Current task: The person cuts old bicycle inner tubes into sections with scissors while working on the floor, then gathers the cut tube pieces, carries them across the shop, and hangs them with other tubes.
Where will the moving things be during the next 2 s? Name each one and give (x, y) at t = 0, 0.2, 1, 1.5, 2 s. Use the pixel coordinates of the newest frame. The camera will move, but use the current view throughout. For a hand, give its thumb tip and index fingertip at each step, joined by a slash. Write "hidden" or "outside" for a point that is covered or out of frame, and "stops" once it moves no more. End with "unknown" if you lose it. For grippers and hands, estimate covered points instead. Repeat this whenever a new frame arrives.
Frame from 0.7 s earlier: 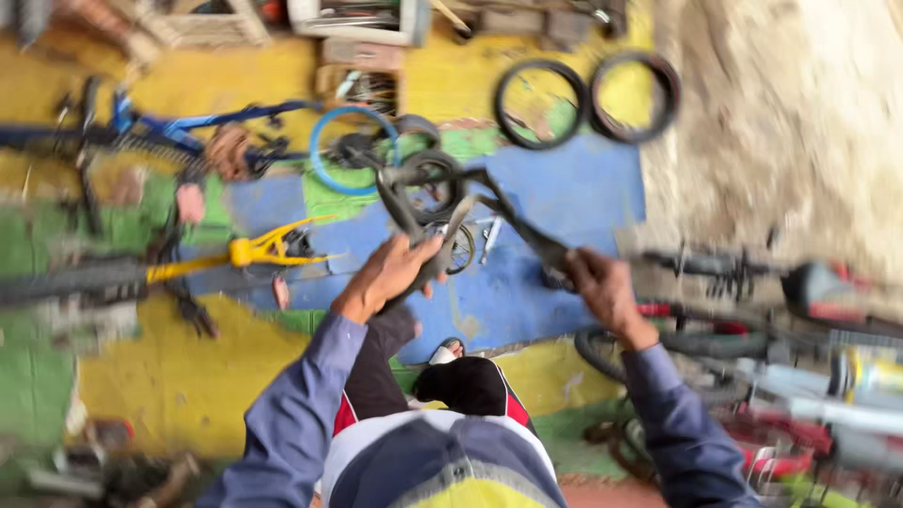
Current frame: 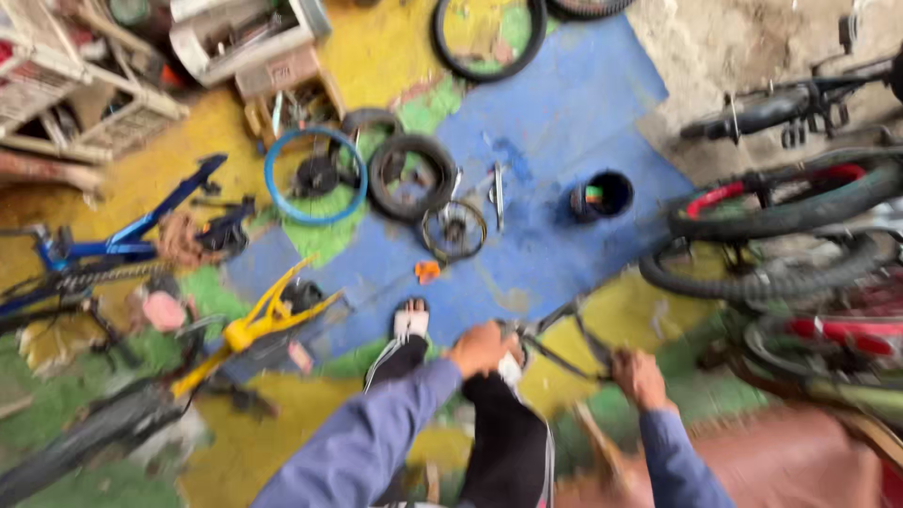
black rubber inner tube: (564, 343) (549, 334) (550, 282) stops
left hand: (517, 334)/(495, 353) (514, 329)/(494, 341) (529, 277)/(520, 279) (469, 203)/(465, 207) (479, 219)/(468, 208)
right hand: (606, 343)/(609, 342) (602, 355)/(605, 354) (510, 251)/(509, 250) (581, 250)/(586, 244) (501, 261)/(518, 266)

